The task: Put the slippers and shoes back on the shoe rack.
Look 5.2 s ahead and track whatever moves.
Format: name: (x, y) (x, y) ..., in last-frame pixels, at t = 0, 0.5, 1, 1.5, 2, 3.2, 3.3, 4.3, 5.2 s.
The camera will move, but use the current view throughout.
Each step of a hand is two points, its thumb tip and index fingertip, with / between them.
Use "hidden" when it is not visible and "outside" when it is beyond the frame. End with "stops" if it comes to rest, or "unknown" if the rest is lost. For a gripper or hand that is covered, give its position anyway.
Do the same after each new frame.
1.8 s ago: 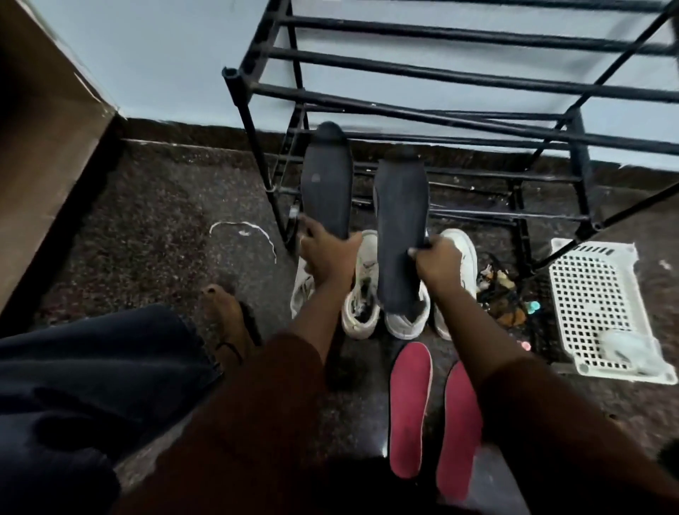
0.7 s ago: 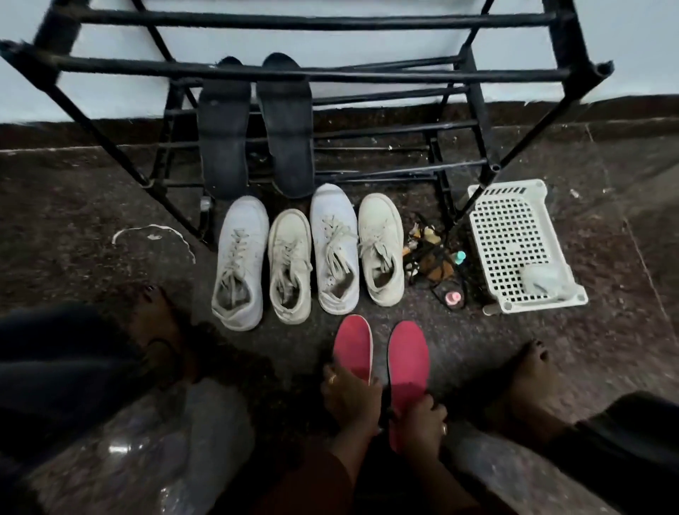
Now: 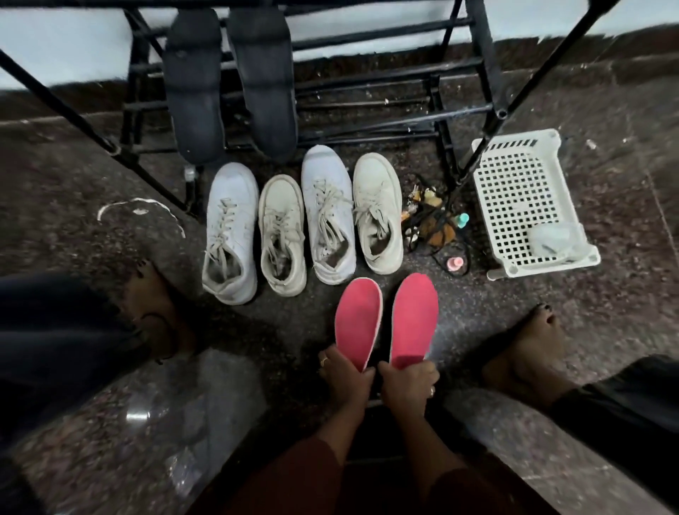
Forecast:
pink insole: (356, 329) (341, 61) (351, 32) (360, 56) stops
pink insole: (413, 327) (425, 61) (413, 33) (416, 51) stops
white sneaker: (230, 234) (230, 234) (230, 234) (230, 234) (224, 238) outside outside outside outside
white sneaker: (329, 216) (329, 216) (329, 216) (329, 216) (323, 217) outside outside outside outside
left hand: (374, 368)/(337, 354) (371, 112)/(306, 89) (380, 60)/(327, 56) (258, 296)/(221, 277) (259, 292)/(245, 286) (84, 112)/(21, 63) (38, 7)/outside (228, 159)/(170, 96) (302, 276)/(295, 288)
right hand: (378, 365)/(420, 368) (399, 117)/(449, 111) (394, 74)/(443, 64) (311, 290)/(333, 256) (314, 270)/(327, 267) (185, 80)/(214, 31) outside (280, 124)/(293, 58) (375, 257)/(380, 256)

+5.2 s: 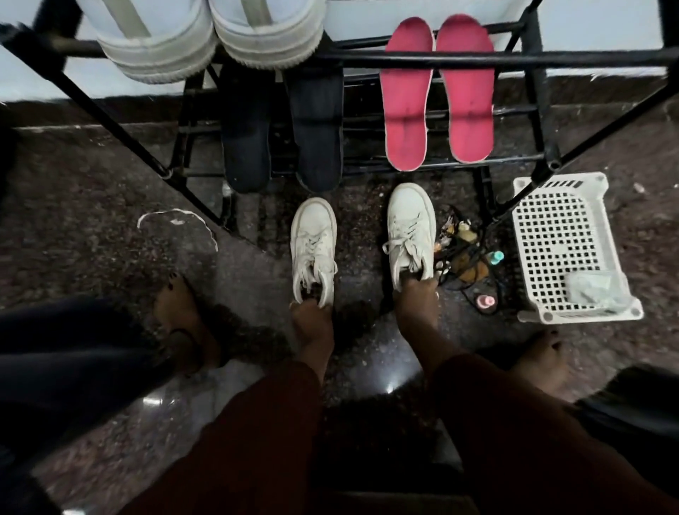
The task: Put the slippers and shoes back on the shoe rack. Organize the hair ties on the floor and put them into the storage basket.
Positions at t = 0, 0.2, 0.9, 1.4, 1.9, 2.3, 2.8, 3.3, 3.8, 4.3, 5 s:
cream sneaker with pink heel: (314, 253) (322, 263) (360, 282) outside outside outside outside stops
cream sneaker with pink heel: (411, 239) (406, 250) (443, 295) outside outside outside outside stops
bunch of black cords: (467, 263) (467, 263) (467, 263) (467, 263) (467, 263) (467, 263) (467, 263) (456, 253) (448, 256) (446, 277) (450, 318)
left hand: (330, 302)/(321, 313) (326, 307)/(326, 316) (385, 394)/(395, 391) (503, 185)/(452, 166) outside (531, 11)/outside (403, 254)/(404, 240) (397, 254)/(394, 254) (406, 257)/(404, 263) (419, 251)/(425, 250) (453, 293)/(455, 284)
right hand: (405, 290)/(409, 289) (400, 298)/(406, 302) (390, 408)/(404, 415) (613, 182)/(656, 184) outside (621, 8)/outside (515, 295)/(518, 291) (445, 275)/(440, 277) (425, 263)/(426, 266) (430, 310)/(426, 305) (465, 304)/(455, 310)

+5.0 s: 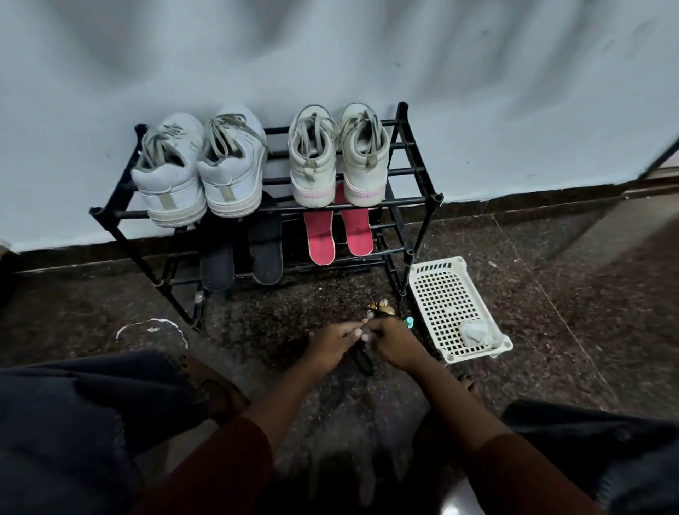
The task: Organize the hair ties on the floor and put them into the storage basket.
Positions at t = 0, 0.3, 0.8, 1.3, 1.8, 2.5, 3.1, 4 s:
bunch of black cords: (363, 353) (367, 360) (363, 344) (347, 343) (359, 348) (360, 330) (361, 336) (375, 323)
left hand: (359, 332)/(363, 329) (326, 332)/(332, 342) (364, 326)/(372, 340) (303, 327)/(309, 337) (357, 317)/(362, 326) (350, 309)/(352, 326) (325, 314)/(330, 326) (333, 281)/(336, 298)
right hand: (366, 336)/(360, 342) (374, 332)/(377, 348) (365, 326)/(368, 327) (389, 327)/(379, 329) (370, 317)/(364, 315) (384, 279)/(376, 284) (456, 266)/(453, 272) (397, 307)/(402, 307)

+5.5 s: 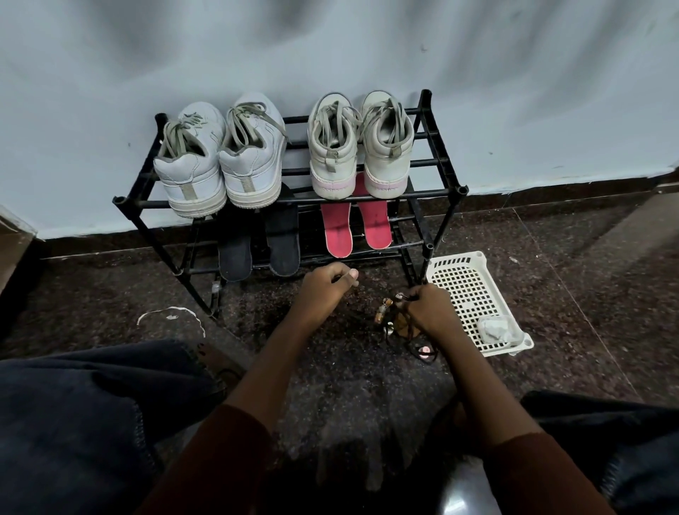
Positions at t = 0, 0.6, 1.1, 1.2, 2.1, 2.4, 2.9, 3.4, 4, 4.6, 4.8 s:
bunch of black cords: (387, 313) (375, 319) (377, 312) (375, 312) (366, 310) (368, 318) (371, 325) (375, 326) (384, 328) stops
left hand: (357, 269)/(357, 286) (369, 275)/(367, 292) (363, 268)/(364, 283) (367, 269)/(365, 284) (360, 258)/(355, 280) (345, 249)/(345, 272) (353, 255)/(349, 278) (360, 259)/(359, 276) (351, 254)/(344, 269) (349, 262)/(338, 270) (352, 263)/(340, 270)
right hand: (402, 304)/(403, 306) (377, 288)/(379, 296) (377, 288)/(373, 279) (367, 284)/(363, 285) (364, 280)/(372, 292) (383, 297)/(387, 309) (365, 286)/(371, 296) (359, 279)/(355, 273) (382, 295)/(383, 293) (382, 289)/(386, 300) (379, 290)/(381, 294)

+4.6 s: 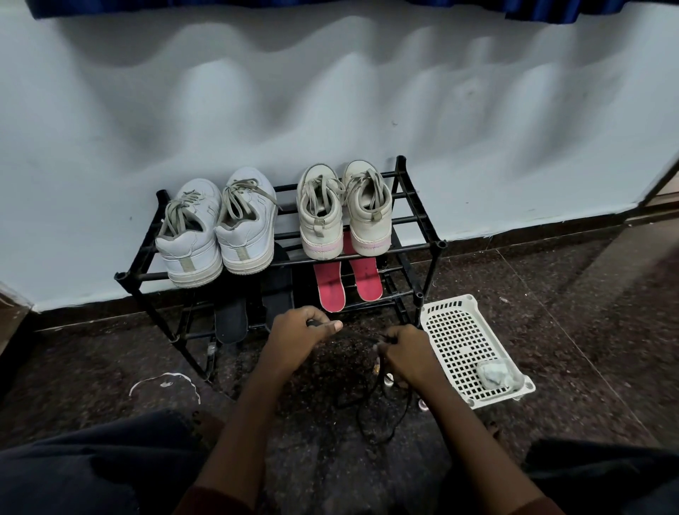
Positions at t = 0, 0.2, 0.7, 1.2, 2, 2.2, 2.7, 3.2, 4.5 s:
bunch of black cords: (375, 388) (377, 387) (363, 384) (361, 371) (364, 370) (364, 370) (362, 369) (370, 338) (383, 351)
left hand: (341, 321)/(331, 330) (343, 322)/(332, 329) (346, 314)/(341, 304) (350, 313)/(353, 301) (356, 315)/(357, 309) (358, 317)/(359, 309) (347, 305)/(352, 306) (281, 294)/(284, 293) (363, 318)/(370, 316)
right hand: (376, 345)/(380, 355) (372, 346)/(375, 350) (350, 335)/(353, 347) (366, 313)/(360, 295) (359, 319)/(362, 309) (361, 320)/(374, 310) (354, 320)/(354, 323) (379, 342)/(370, 338) (372, 331)/(366, 325)

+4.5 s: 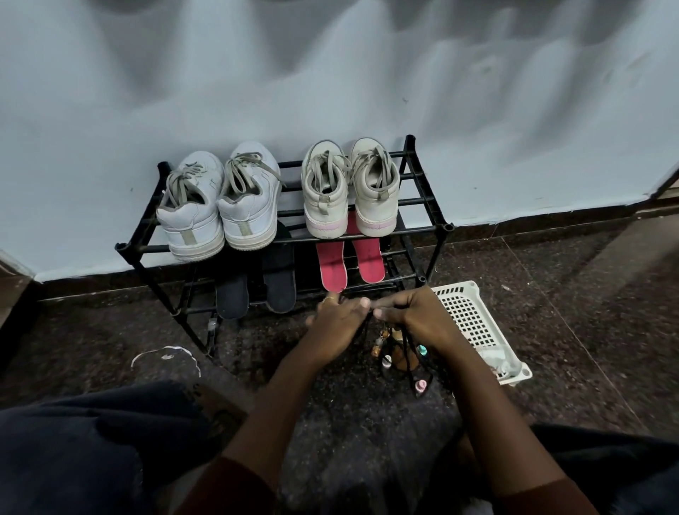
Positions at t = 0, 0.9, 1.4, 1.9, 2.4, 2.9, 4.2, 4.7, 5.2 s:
bunch of black cords: (384, 331) (383, 339) (395, 319) (378, 340) (389, 328) (379, 341) (364, 338) (380, 335) (354, 319)
left hand: (365, 298)/(372, 297) (369, 299)/(376, 306) (334, 299)/(336, 313) (364, 301)/(371, 306) (330, 295)/(334, 311) (366, 309)/(370, 323) (350, 284)/(365, 287) (365, 287)/(385, 289) (351, 277)/(375, 276)
right hand: (374, 312)/(368, 305) (371, 316)/(365, 309) (389, 314)/(384, 309) (368, 312)/(361, 311) (396, 311)/(399, 327) (373, 316)/(365, 318) (368, 294)/(358, 287) (368, 282)/(375, 272) (357, 286)/(361, 264)

